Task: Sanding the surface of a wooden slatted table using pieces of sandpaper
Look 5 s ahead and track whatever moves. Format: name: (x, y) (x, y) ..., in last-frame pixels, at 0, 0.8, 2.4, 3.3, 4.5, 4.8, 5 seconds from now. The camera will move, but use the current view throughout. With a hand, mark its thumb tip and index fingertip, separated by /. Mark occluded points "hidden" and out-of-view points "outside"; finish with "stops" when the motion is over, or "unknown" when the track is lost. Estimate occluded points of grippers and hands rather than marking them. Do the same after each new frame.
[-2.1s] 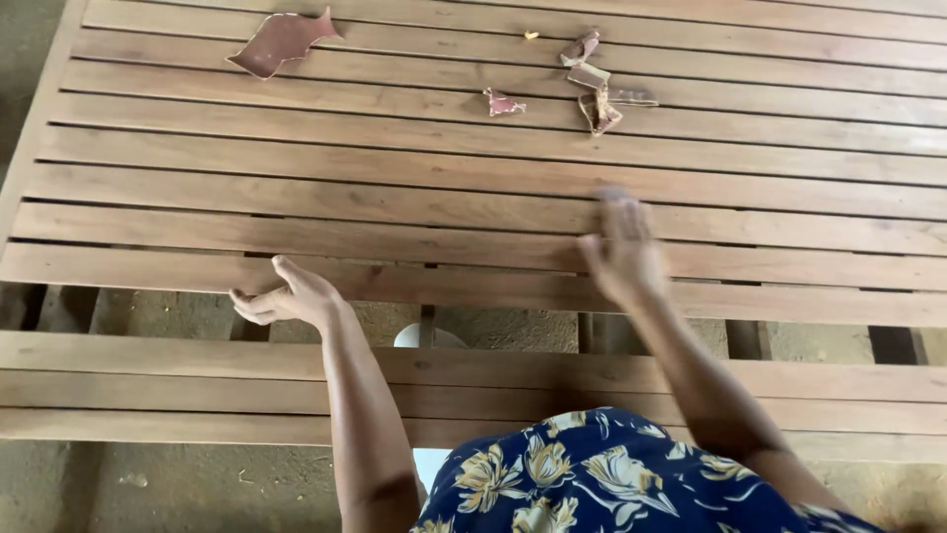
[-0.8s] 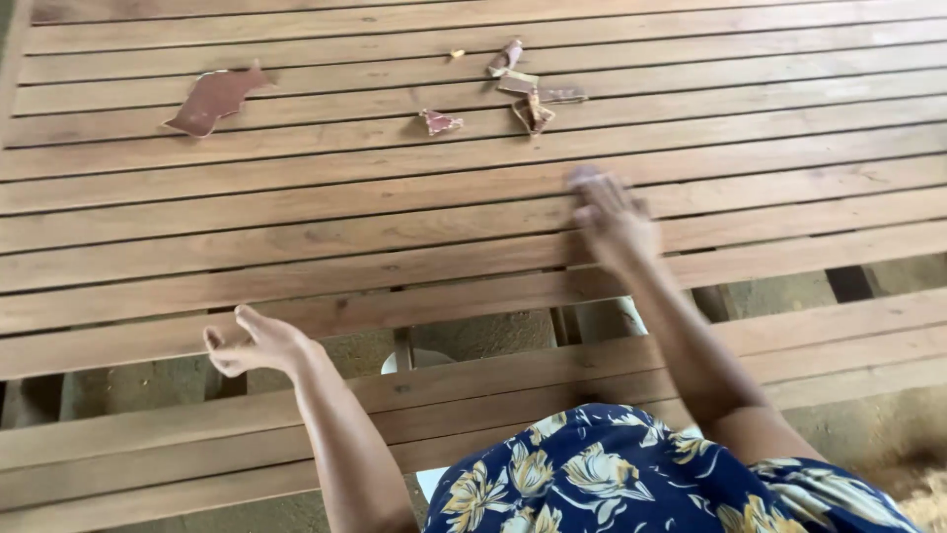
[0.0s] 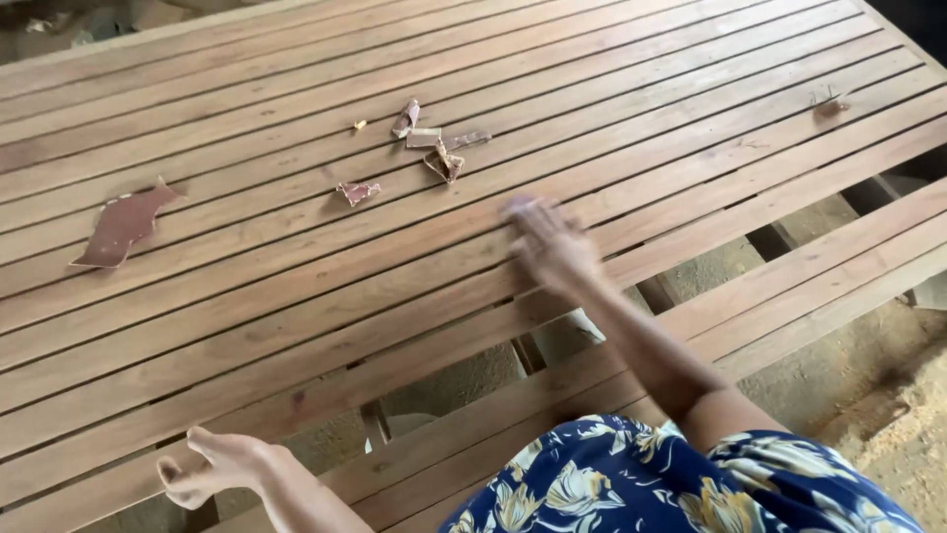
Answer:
small reddish-brown sandpaper piece: (518, 209) (501, 205) hidden (227, 351) (405, 289) (261, 345) (385, 292)
right hand: (516, 241)/(501, 211) (488, 239)/(485, 210) (489, 241)/(483, 214) (487, 244)/(477, 228) (486, 245)/(478, 234) (494, 244)/(484, 221) (492, 245)/(483, 221)

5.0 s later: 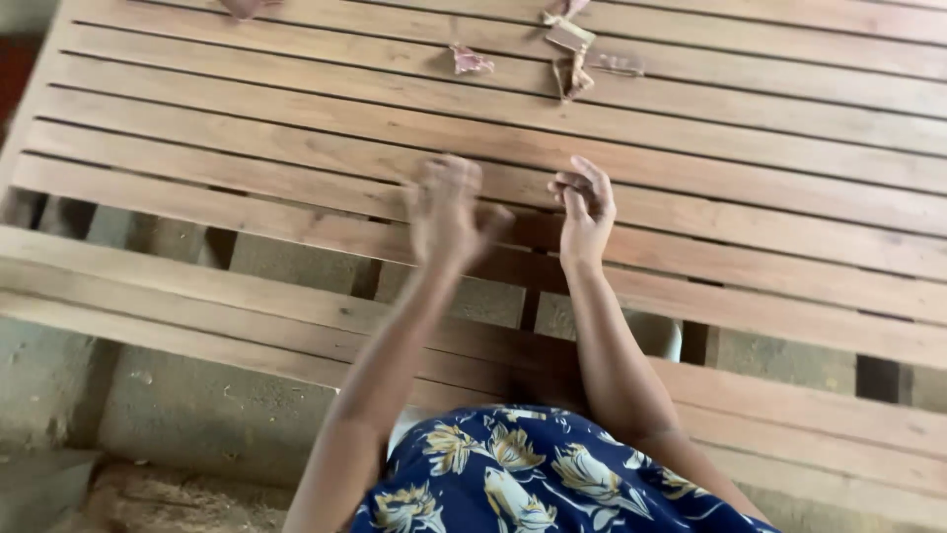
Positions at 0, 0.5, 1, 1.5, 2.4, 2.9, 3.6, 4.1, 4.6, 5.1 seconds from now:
small reddish-brown sandpaper piece: (441, 172) (304, 168) (178, 164) (53, 160) (227, 104) (418, 120) (491, 153) (502, 146) (718, 167) (587, 171)
left hand: (510, 211)/(471, 158) (563, 269)/(547, 226) (377, 218)/(370, 204) (89, 152)/(73, 138) (89, 127)/(80, 120) (156, 121)/(135, 103) (165, 138)/(150, 124) (213, 141)/(206, 128) (353, 275)/(360, 222) (424, 240)/(422, 210)
right hand: (568, 191)/(573, 161) (593, 191)/(606, 165) (610, 196)/(625, 179) (554, 234)/(557, 211) (169, 145)/(162, 101) (379, 133)/(417, 110) (461, 157)/(503, 132) (454, 153)/(499, 134) (694, 187)/(698, 169) (577, 203)/(576, 158)

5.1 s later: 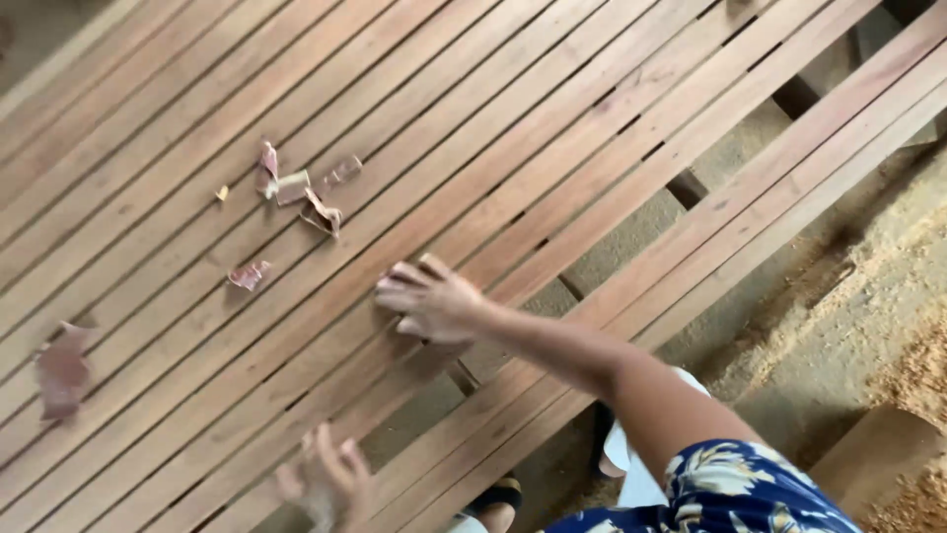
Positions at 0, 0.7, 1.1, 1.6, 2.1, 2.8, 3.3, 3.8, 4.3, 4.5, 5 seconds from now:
small reddish-brown sandpaper piece: (392, 286) (531, 85) (572, 5) (577, 58) (572, 84) outside outside outside outside (686, 3) (649, 31)
left hand: (347, 435)/(326, 416) (461, 159)/(415, 141) (464, 142)/(422, 125) (589, 99)/(581, 46) (584, 139)/(587, 82) (691, 26)/outside (713, 25)/outside (720, 11)/outside (721, 1)/outside (665, 56)/(682, 21) (639, 84)/(650, 47)
right hand: (408, 312)/(378, 285) (530, 131)/(521, 104) (573, 36)/(556, 40) (710, 179)/(735, 148) (684, 109)/(712, 80) (686, 90)/(717, 63) stops

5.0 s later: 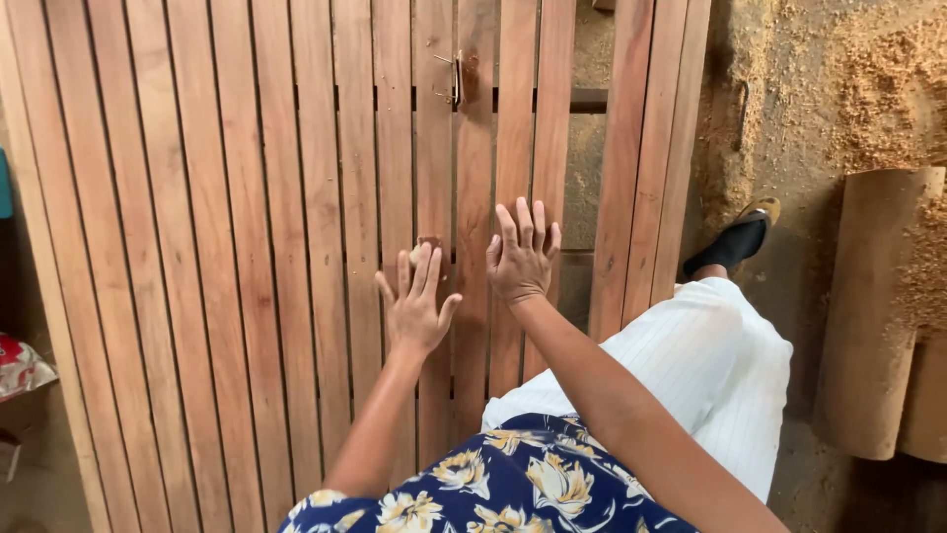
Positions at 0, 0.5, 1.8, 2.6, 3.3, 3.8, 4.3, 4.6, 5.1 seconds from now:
small reddish-brown sandpaper piece: (431, 253) (440, 200) (464, 254) outside outside outside outside outside outside
left hand: (464, 287)/(441, 243) (476, 230)/(453, 187) (478, 291)/(470, 250) (293, 142)/(245, 147) (294, 151)/(240, 145) outside outside outside outside
right hand: (498, 241)/(499, 208) (500, 244)/(501, 210) (482, 262)/(475, 232) outside outside (563, 38)/(589, 15) (564, 42)/(592, 22) (564, 41)/(592, 24) (563, 40)/(587, 28)

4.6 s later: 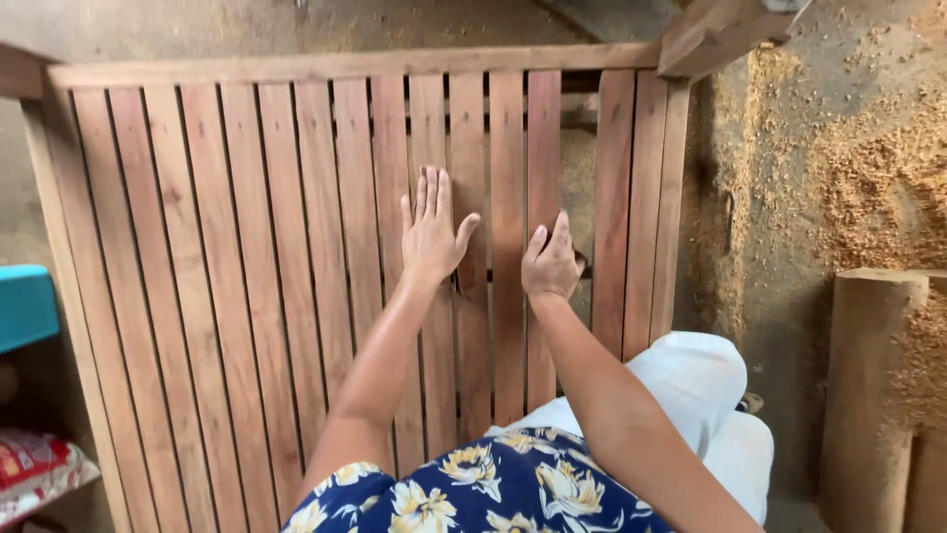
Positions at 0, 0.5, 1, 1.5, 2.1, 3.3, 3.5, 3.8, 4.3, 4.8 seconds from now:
small reddish-brown sandpaper piece: (434, 184) (426, 210) (443, 168) (470, 122) (535, 199) (525, 266) (529, 140) hidden hidden hidden
left hand: (478, 207)/(443, 164) (465, 223)/(440, 183) (481, 188)/(453, 146) (499, 146)/(482, 109) (544, 202)/(547, 161) (562, 292)/(543, 250) (566, 171)/(544, 129) (577, 233)/(555, 185) (559, 96)/(580, 55) (627, 110)/(633, 71)
right hand: (540, 227)/(565, 207) (538, 227)/(560, 209) (537, 227)/(561, 209) (535, 227)/(559, 207) (532, 232)/(555, 209) (626, 218)/(658, 195) (623, 221)/(652, 197) stops

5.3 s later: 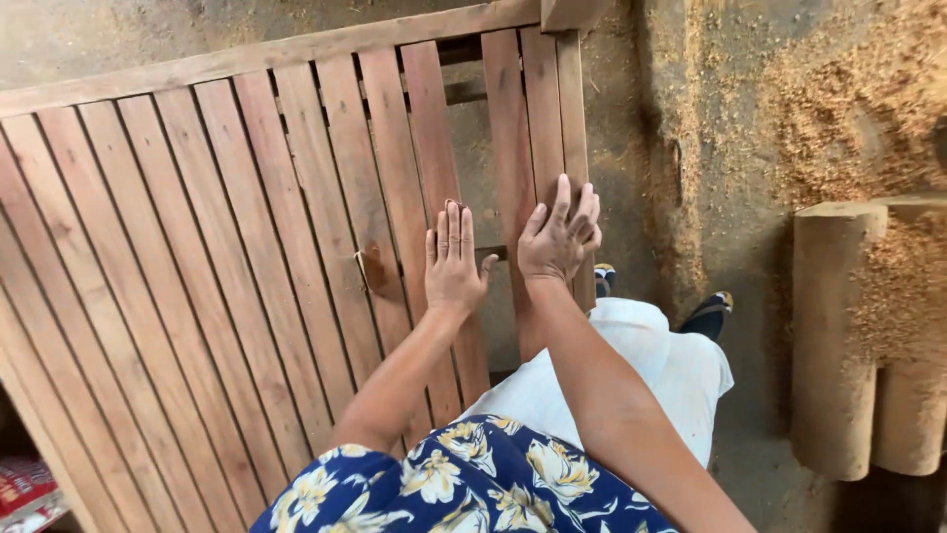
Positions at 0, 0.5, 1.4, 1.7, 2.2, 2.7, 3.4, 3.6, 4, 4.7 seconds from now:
small reddish-brown sandpaper piece: (453, 216) (440, 191) (419, 148) (413, 234) (401, 202) (388, 169) (334, 180) (352, 140) (371, 200) (378, 193)
left hand: (496, 248)/(466, 205) (490, 216)/(456, 169) (166, 288)/(135, 312) (171, 281)/(136, 298) (173, 282)/(132, 299) (249, 217)/(217, 199) (340, 197)/(344, 153) (359, 155)/(359, 116) (377, 215)/(379, 178) (387, 212)/(381, 168)
right hand: (539, 210)/(563, 180) (539, 208)/(564, 179) (387, 180)/(397, 131) (382, 249)/(381, 209) (356, 180)/(344, 137) (441, 217)/(468, 189) stops

